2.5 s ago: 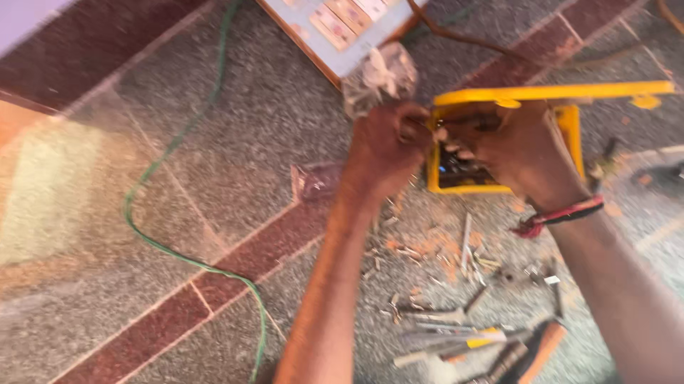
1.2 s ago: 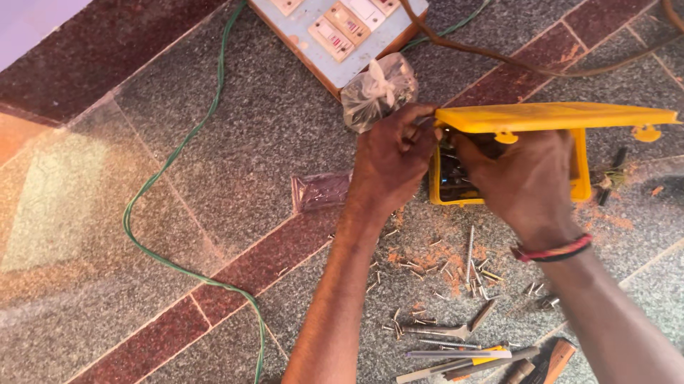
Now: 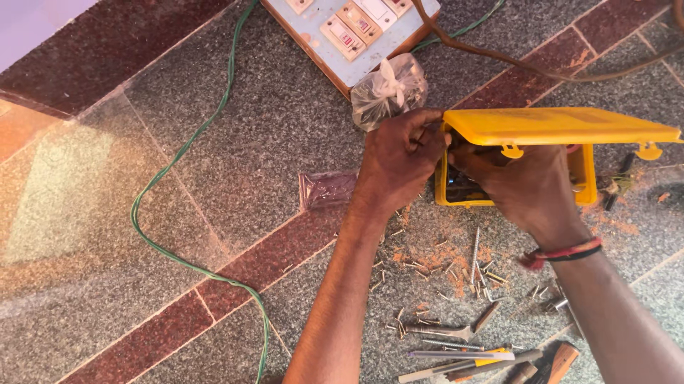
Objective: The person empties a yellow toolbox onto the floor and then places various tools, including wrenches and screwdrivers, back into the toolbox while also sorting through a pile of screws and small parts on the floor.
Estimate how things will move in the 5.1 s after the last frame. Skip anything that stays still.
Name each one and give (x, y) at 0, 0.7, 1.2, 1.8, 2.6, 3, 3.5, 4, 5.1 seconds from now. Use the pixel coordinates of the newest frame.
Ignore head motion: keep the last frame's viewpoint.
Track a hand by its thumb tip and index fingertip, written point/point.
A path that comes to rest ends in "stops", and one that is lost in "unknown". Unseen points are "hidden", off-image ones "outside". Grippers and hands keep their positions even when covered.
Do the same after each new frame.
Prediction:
yellow plastic toolbox: (516, 158) (510, 162) (519, 173) (510, 171) (510, 174) (505, 165) (506, 168) (522, 165) (517, 162)
flat spade drill bit: (448, 332) (448, 332) (448, 332) (448, 332) (448, 332) (448, 332) (448, 332) (436, 324) (503, 161)
long silver screw: (474, 255) (474, 255) (479, 253) (501, 280) (507, 192) (539, 196) stops
left hand: (440, 134)/(446, 115) (461, 126)/(459, 108) (440, 149)/(421, 158) (392, 234)/(386, 236) (469, 211)/(462, 200) (464, 216)/(460, 200) (470, 204)/(459, 190) (462, 185)/(457, 156) (458, 181)/(458, 164)
right hand: (454, 152)/(459, 129) (471, 177)/(471, 163) (481, 265)/(493, 258) (498, 288)/(488, 272) (541, 199)/(532, 183) (499, 293)/(487, 276) (454, 326)/(448, 323) (472, 345)/(472, 339) (532, 169)/(529, 152)

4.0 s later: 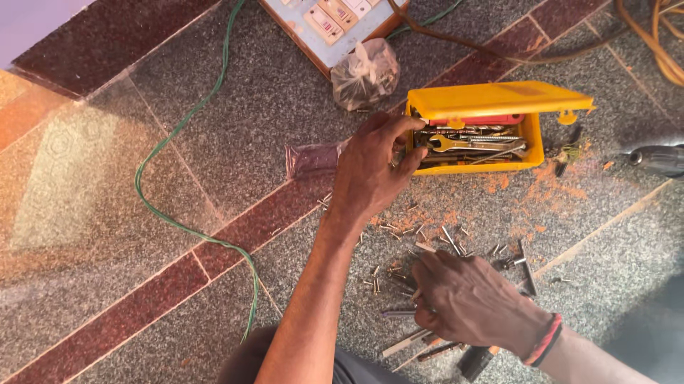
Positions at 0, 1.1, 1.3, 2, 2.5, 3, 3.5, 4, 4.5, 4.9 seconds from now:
yellow plastic toolbox: (477, 131) (473, 130) (466, 131) (465, 140) (480, 125) (472, 121) (469, 131) (472, 134) (475, 124) (475, 123)
black and orange marker: (478, 358) (478, 358) (478, 358) (478, 358) (478, 358) (478, 358) (451, 334) (447, 298) (509, 147) (496, 129)
pen with yellow cap: (408, 341) (408, 341) (408, 341) (408, 341) (408, 341) (408, 341) (408, 341) (411, 286) (465, 138) (459, 133)
translucent purple pen: (402, 311) (402, 311) (402, 311) (409, 300) (464, 125) (460, 119) (457, 115) stops
flat spade drill bit: (406, 281) (462, 130) (444, 133) (447, 143) hidden hidden hidden hidden hidden hidden
thin silver drill bit: (414, 292) (414, 292) (414, 292) (442, 200) (465, 128) hidden hidden hidden hidden hidden
thin dark-handled screwdriver: (450, 319) (450, 319) (450, 319) (450, 319) (450, 319) (450, 319) (450, 319) (433, 296) (464, 153) hidden
thick rusty drill bit: (440, 350) (440, 350) (440, 350) (440, 350) (440, 350) (440, 350) (440, 350) (422, 299) hidden hidden
left hand: (425, 150)/(419, 124) (422, 148)/(421, 132) (420, 151)/(421, 145) (417, 148)/(413, 133) (405, 125)/(409, 111) (420, 133)/(421, 115) (421, 139)/(418, 120) (417, 137)/(412, 121) (408, 120)/(407, 108) (444, 155)/(437, 133)
right hand: (438, 298)/(438, 293) (486, 135)/(484, 121) (482, 146)/(481, 131) (440, 302)/(438, 292) (493, 132)/(491, 113) (471, 126)/(472, 120) (481, 360)/(439, 304) (444, 302)/(447, 269) (512, 156)/(523, 135) (507, 139)/(499, 114)

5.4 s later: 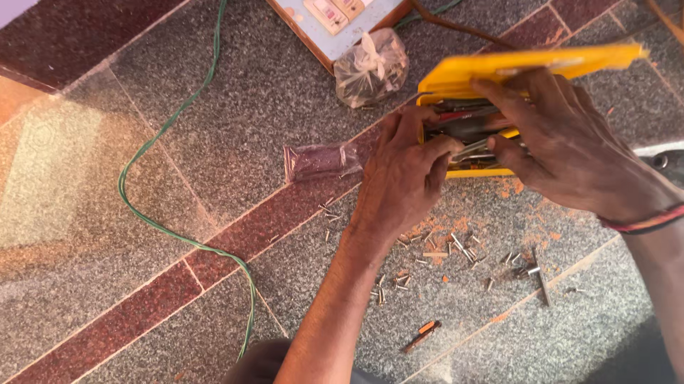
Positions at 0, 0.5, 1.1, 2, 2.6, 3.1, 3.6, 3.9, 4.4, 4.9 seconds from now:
black and orange marker: (478, 126) (474, 123) (476, 126) (491, 134) (491, 134) (485, 133) (479, 127) (482, 118) (481, 106) (486, 117)
metal chuck key: (534, 270) (534, 270) (534, 270) (527, 282) (590, 94) (598, 122) (562, 116) (572, 102) hidden hidden
left hand: (450, 159)/(455, 150) (439, 155)/(433, 146) (438, 147)/(440, 116) (437, 137)/(436, 115) (442, 150)/(443, 116) (439, 142)/(439, 114) (440, 145)/(441, 115) (447, 137)/(441, 110) (436, 119)/(430, 92) (430, 134)/(445, 108)
right hand: (499, 137)/(493, 85) (509, 147)/(505, 135) (498, 123)/(493, 117) (524, 294)/(515, 262) (581, 103)/(589, 88) (557, 116)/(561, 104) (517, 120)/(536, 112) (537, 96)/(545, 95) (524, 137)/(522, 118) (519, 148)/(522, 135)

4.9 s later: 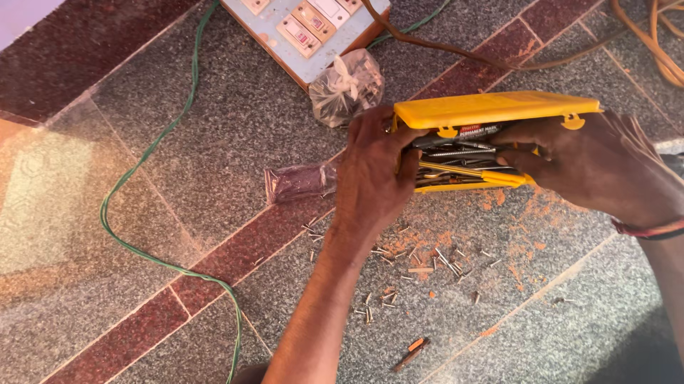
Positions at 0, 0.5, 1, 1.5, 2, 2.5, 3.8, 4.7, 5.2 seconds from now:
black and orange marker: (467, 132) (474, 137) (465, 133) (462, 133) (463, 127) (468, 131) hidden (523, 94) (497, 136)
left hand: (413, 151)/(425, 126) (429, 154)/(429, 132) (428, 139)/(421, 125) (423, 143)/(422, 125) (420, 144)/(411, 121) (423, 144)/(412, 121) (392, 131)/(396, 120) (426, 151)/(418, 127) (444, 160)/(443, 132)
right hand: (500, 160)/(502, 148) (505, 127)/(500, 116) (489, 137)/(506, 121) (476, 125)/(475, 117) (486, 120)/(492, 105) (501, 133)/(504, 110) (439, 161)/(423, 141) (519, 100)/(518, 86) (500, 155)/(502, 137)

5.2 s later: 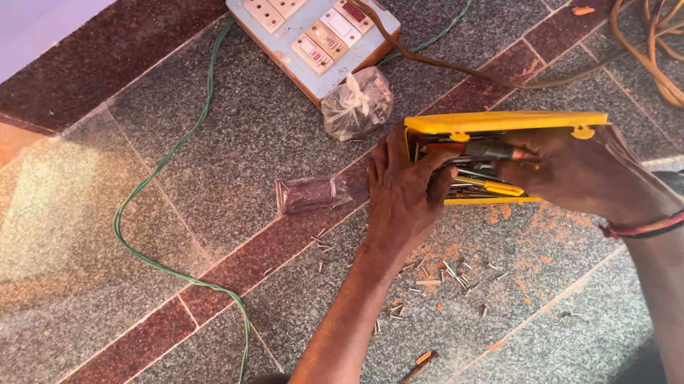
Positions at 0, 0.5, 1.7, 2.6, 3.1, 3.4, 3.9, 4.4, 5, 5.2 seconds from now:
black and orange marker: (502, 153) (467, 148) (455, 158) (477, 157) (470, 149) (487, 146) (482, 156) (482, 214) stops
green-handled screwdriver: (573, 178) (573, 178) (573, 178) hidden hidden hidden hidden (561, 184) (479, 181) (443, 183)
left hand: (454, 175)/(453, 149) (456, 175)/(454, 152) (441, 171)/(425, 148) (438, 171)/(429, 153) (437, 169)/(426, 157) (437, 167)/(429, 156) (430, 166)/(429, 147) (426, 155)/(428, 120) (397, 163)/(427, 117) (393, 163)/(421, 116)
right hand: (506, 171)/(508, 154) (489, 148)/(480, 138) (465, 167)/(455, 139) (487, 168)/(475, 150) (480, 156)/(467, 141) (515, 142)/(510, 132) (507, 161)/(492, 147) (571, 177)/(580, 170) (512, 171)/(506, 172) (458, 169)/(462, 174)

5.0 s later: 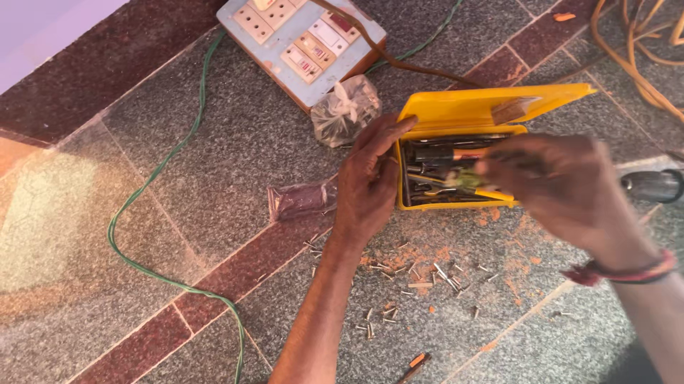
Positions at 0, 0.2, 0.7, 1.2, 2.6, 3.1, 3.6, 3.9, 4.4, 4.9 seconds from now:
yellow plastic toolbox: (466, 156) (460, 152) (453, 153) (461, 154) (467, 170) stops
green-handled screwdriver: (466, 180) (431, 184) (413, 182) (420, 184) hidden hidden hidden (421, 184) stops
small purple plastic packet: (300, 201) (300, 201) (300, 201) (300, 201) (300, 201) (300, 201) (300, 201) (254, 230) (258, 232) (274, 249)
bunch of small screws: (421, 275) (421, 275) (421, 275) (421, 275) (421, 275) (421, 275) (421, 275) (421, 275) (385, 285) (398, 296)
left hand: (385, 166)/(412, 120) (381, 166)/(406, 119) (387, 169)/(400, 118) (393, 167)/(406, 122) (352, 194)/(347, 157) (349, 202)/(354, 183) (344, 214)/(365, 200) (297, 199)/(317, 184) (304, 246)/(298, 203) (370, 342)/(317, 261)
right hand: (498, 169)/(492, 170) (445, 169)/(450, 174) (420, 174)/(426, 164) (431, 177)/(433, 162) (393, 193)/(391, 177) (383, 176)/(383, 176) (383, 168)/(383, 161) (385, 200)/(389, 205) (370, 257)/(358, 240) (442, 333)/(436, 257)

